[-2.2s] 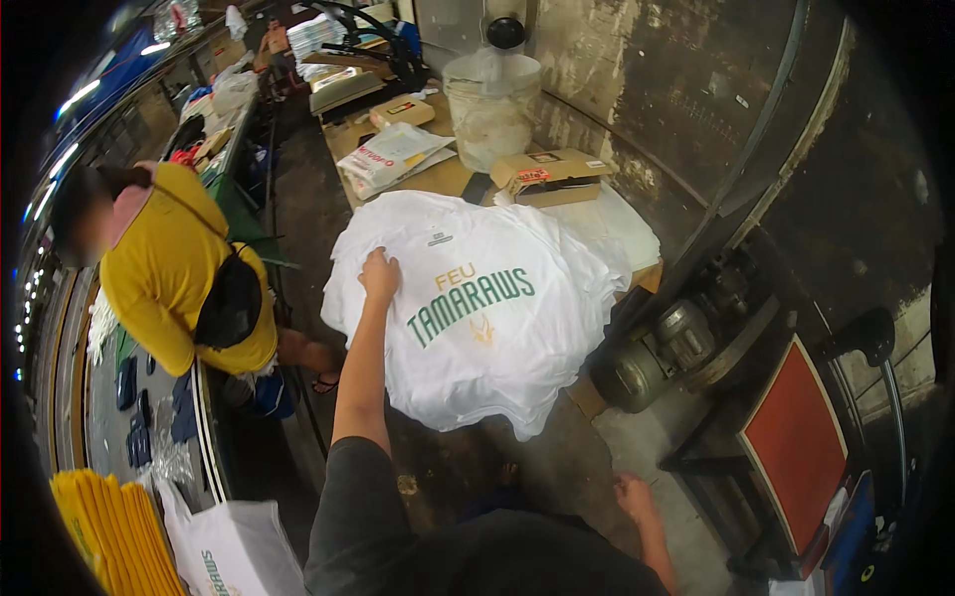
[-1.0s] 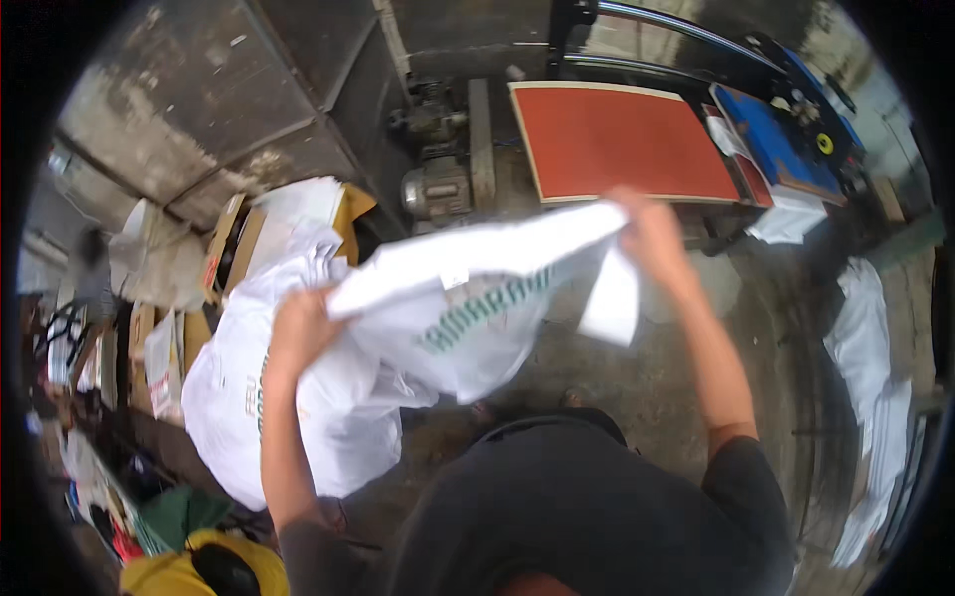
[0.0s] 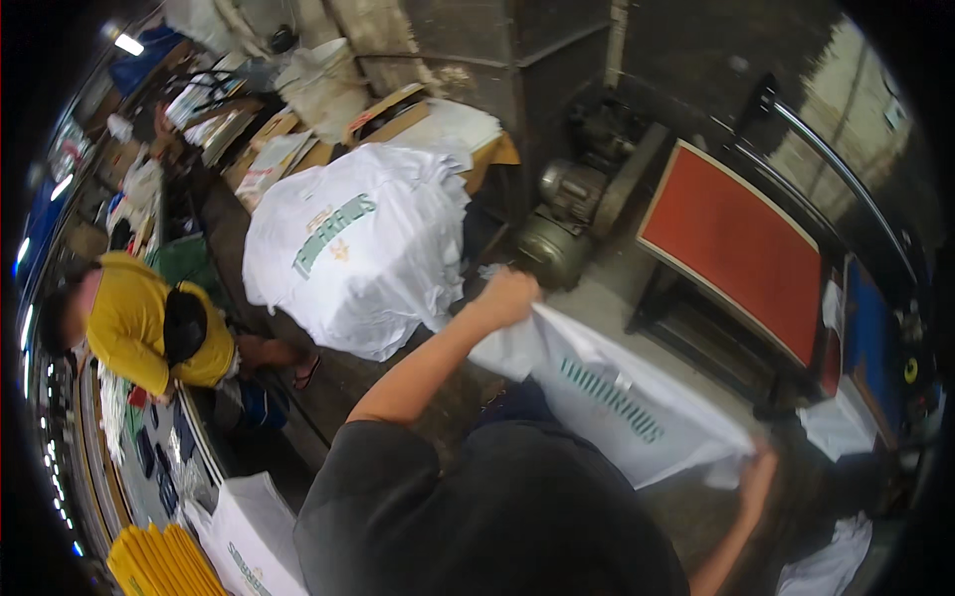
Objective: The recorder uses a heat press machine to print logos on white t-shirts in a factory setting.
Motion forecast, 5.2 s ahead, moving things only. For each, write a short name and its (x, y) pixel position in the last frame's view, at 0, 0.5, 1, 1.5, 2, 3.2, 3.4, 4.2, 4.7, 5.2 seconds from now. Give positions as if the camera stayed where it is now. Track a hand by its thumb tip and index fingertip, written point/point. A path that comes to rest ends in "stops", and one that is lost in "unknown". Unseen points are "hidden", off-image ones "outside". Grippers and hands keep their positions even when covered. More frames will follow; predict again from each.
white FEU Tamaraws t-shirt: (604, 399) (731, 331) (763, 244) (735, 265) (739, 263) (714, 320) stops
blue and black heat press head: (888, 358) (888, 358) (888, 358) (888, 358) (888, 358) (888, 358) (881, 332) (863, 275) (835, 247) (815, 234)
left hand: (522, 305)/(529, 304) (614, 186)/(614, 187) (717, 141)/(712, 127) (674, 238)/(665, 235) (728, 268)/(730, 243) (580, 423)/(570, 423) (590, 401)/(581, 398) (551, 396)/(548, 399) (552, 382)/(547, 383) (556, 381)/(551, 383)
right hand: (750, 461)/(748, 442) (861, 439)/(868, 428) (855, 259)/(869, 250) (790, 345)/(795, 349) (884, 410)/(891, 417) (896, 413)/(898, 421) (894, 406)/(897, 412) (879, 357)/(882, 352) (862, 326)/(882, 321) (843, 297)/(872, 292)

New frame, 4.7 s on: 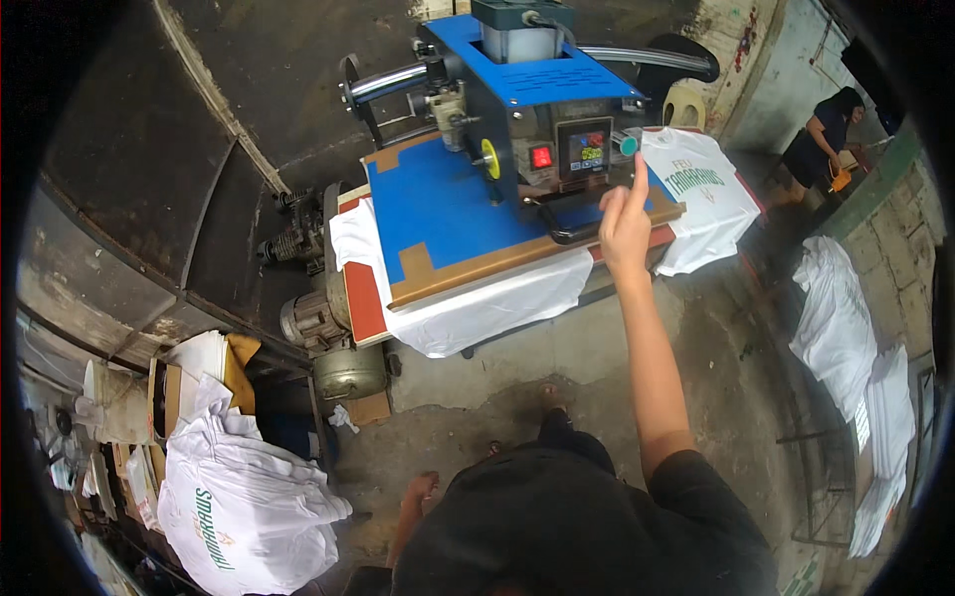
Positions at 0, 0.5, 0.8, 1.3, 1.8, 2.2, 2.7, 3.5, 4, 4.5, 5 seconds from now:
white FEU Tamaraws t-shirt: (694, 191) (694, 191) (694, 191) (694, 191) (694, 191) (698, 189) (692, 198) (750, 338) (807, 562) hidden hidden
blue and black heat press head: (522, 149) (487, 165) (480, 170) (473, 166) stops
left hand: (438, 475)/(438, 475) (441, 469)/(442, 470) (443, 463)/(443, 464) (520, 416)/(517, 415) (633, 315)/(619, 299) (680, 262)/(663, 262) (682, 315)/(674, 315) (697, 459)/(695, 451) (821, 582)/outside unknown
right hand: (621, 192)/(642, 160) (565, 198)/(594, 154) (544, 217)/(577, 160) (588, 292)/(595, 250) (739, 342)/(735, 333) (736, 289)/(732, 285) (757, 251)/(754, 248) (711, 277)/(708, 282) (749, 492)/(728, 508) unknown

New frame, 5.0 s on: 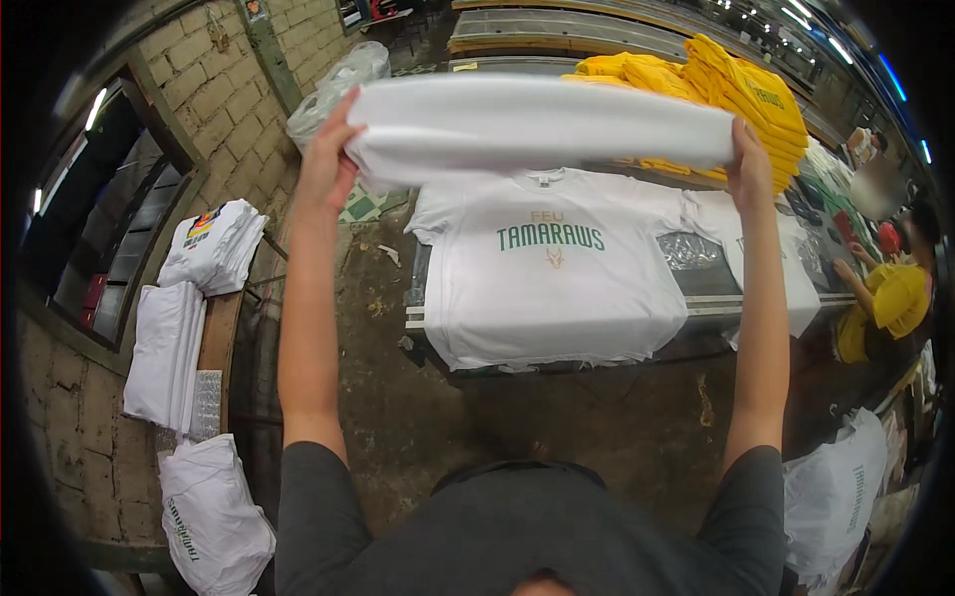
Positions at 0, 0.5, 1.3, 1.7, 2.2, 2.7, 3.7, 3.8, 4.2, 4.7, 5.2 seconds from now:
white FEU Tamaraws t-shirt: (545, 131) (568, 262) (567, 291) (561, 304) (607, 243) stops
white FEU Tamaraws t-shirt: (213, 514) (213, 514) (213, 514) (213, 514) (213, 514) (213, 514) (213, 514) (176, 546) (164, 531) (158, 520) (150, 528)
left hand: (362, 130)/(362, 95) (455, 342)/(449, 314) (456, 381)/(465, 378) (471, 365)/(482, 360) (506, 432)/(509, 428) (544, 541)/(553, 538) (478, 559)/(471, 554) (452, 585)/(447, 581) (267, 580)/(271, 584) (237, 567)/(246, 566) (235, 581)/(229, 592)
right hand: (741, 119)/(723, 115) (666, 290)/(662, 298) (594, 523)/(597, 520) outside outside outside (249, 541)/(244, 538) (219, 512)/(211, 504) (194, 484)/(194, 482) (191, 465)/(194, 461) (171, 490)/(164, 496)

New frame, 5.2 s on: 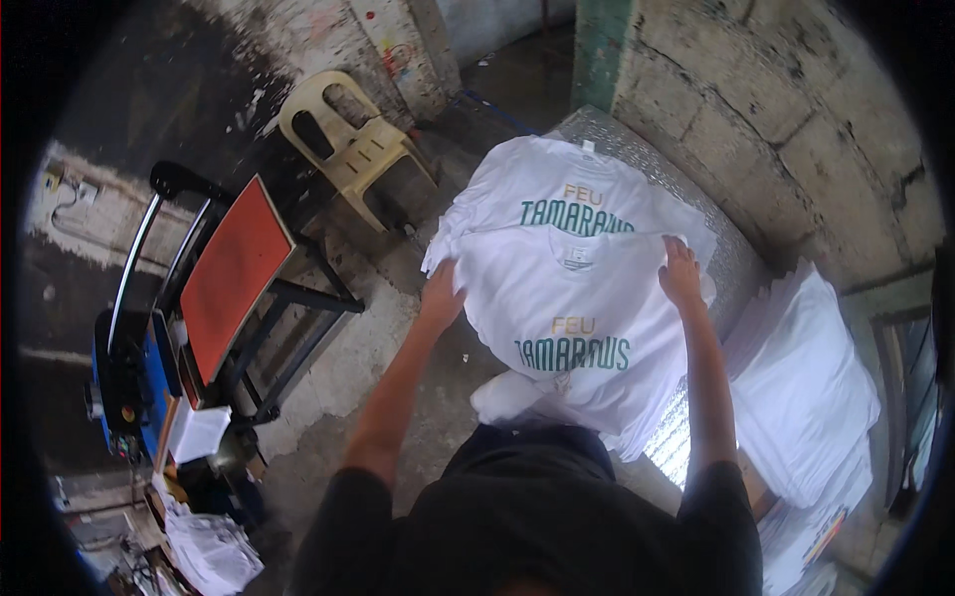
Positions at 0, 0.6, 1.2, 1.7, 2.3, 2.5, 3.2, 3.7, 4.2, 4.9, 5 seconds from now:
white FEU Tamaraws t-shirt: (570, 335) (573, 363) (362, 364) (272, 394) (209, 364) (208, 316) (261, 279) (266, 289) (280, 278) (254, 306) (254, 306)
left hand: (467, 292)/(458, 263) (412, 375)/(413, 368) (251, 476)/(240, 465) (242, 517)/(240, 515) (143, 462)/(139, 460) (115, 381)/(112, 378) (209, 348)/(207, 354) (211, 368)/(208, 371) (225, 287)/(218, 278) (230, 365)/(219, 358) (254, 403)/(245, 403)
right hand: (665, 269)/(666, 243) (705, 302)/(696, 288) (409, 128)/(412, 114) (200, 201)/(207, 191) (228, 170)/(225, 160) (232, 142)/(234, 131) (291, 242)/(292, 238) (287, 242)/(287, 235) (244, 251)/(237, 244) (192, 308)/(186, 305) (161, 373)/(154, 375)

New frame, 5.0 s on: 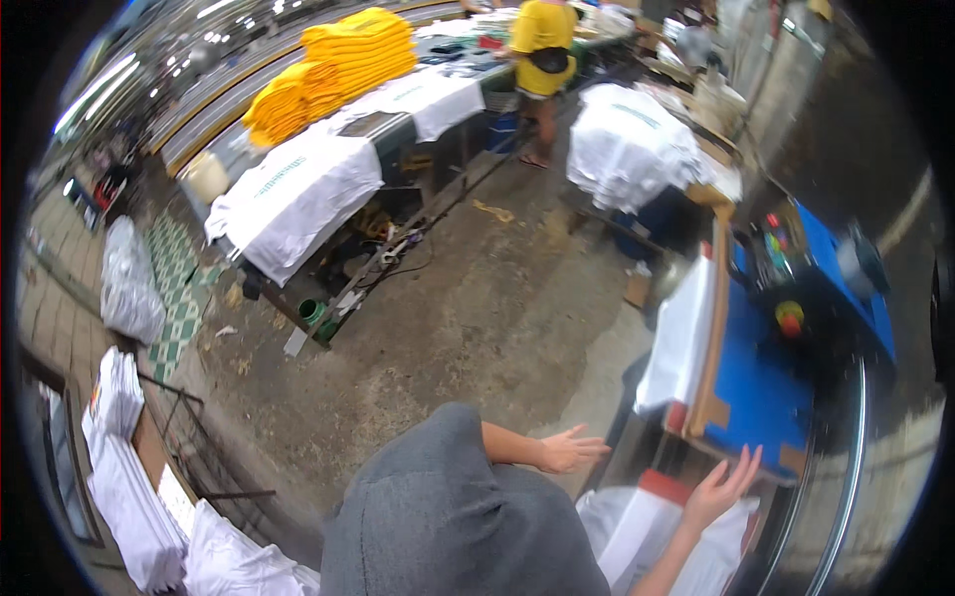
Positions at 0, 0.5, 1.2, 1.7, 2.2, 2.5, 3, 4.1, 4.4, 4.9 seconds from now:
white FEU Tamaraws t-shirt: (676, 335) (676, 335) (676, 335) (676, 335) (676, 335) (676, 335) (676, 335) (676, 335) (676, 335) (715, 309)
blue and black heat press head: (791, 320) (806, 308) (799, 340) (780, 450) (735, 574) outside outside outside stops
left hand: (572, 470)/(592, 458) (364, 363)/(362, 366) (464, 346)/(468, 345) (690, 401)/(698, 399) outside/(710, 595) outside outside (465, 364)/(472, 362) (456, 328)/(461, 327) (557, 253)/(560, 251)
right hand: (729, 465)/(746, 450) (738, 265)/(750, 266) (734, 294)/(742, 307) (715, 412)/(718, 424) (646, 567)/(661, 569) outside outside (597, 487)/(607, 483) (635, 399)/(651, 415) (644, 307)/(643, 311)

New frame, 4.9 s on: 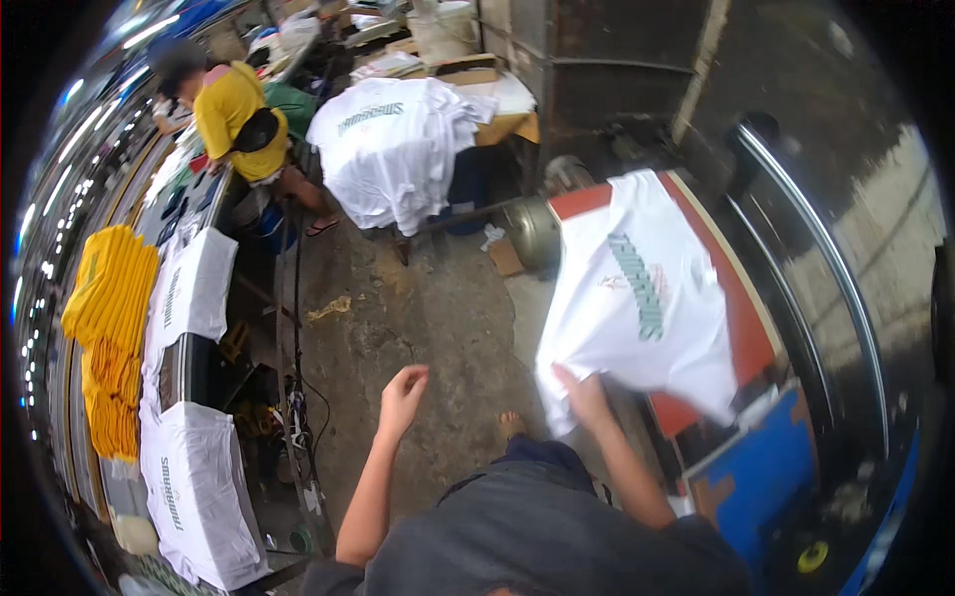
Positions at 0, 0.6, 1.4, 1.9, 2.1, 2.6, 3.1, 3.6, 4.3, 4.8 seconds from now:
white FEU Tamaraws t-shirt: (630, 295) (411, 310) (210, 265) (154, 271) (118, 266) (163, 290) (186, 302) (192, 310) (186, 311) (186, 301)
left hand: (424, 380)/(425, 372) (329, 340)/(341, 335) (136, 340)/(140, 335) (100, 327)/(102, 326) (86, 323)/(88, 323) (146, 334)/(150, 334) (186, 344)/(192, 345) (153, 375)/(153, 385) (159, 393)/(155, 404) (191, 290)/(184, 293)
right hand: (559, 371)/(558, 366) (433, 229)/(424, 233) (242, 137)/(246, 137) (138, 191)/(142, 200) (125, 190)/(127, 200) (171, 224)/(177, 230) (212, 238)/(220, 234) (178, 261)/(179, 262) (190, 260)/(181, 250) (267, 217)/(264, 208)

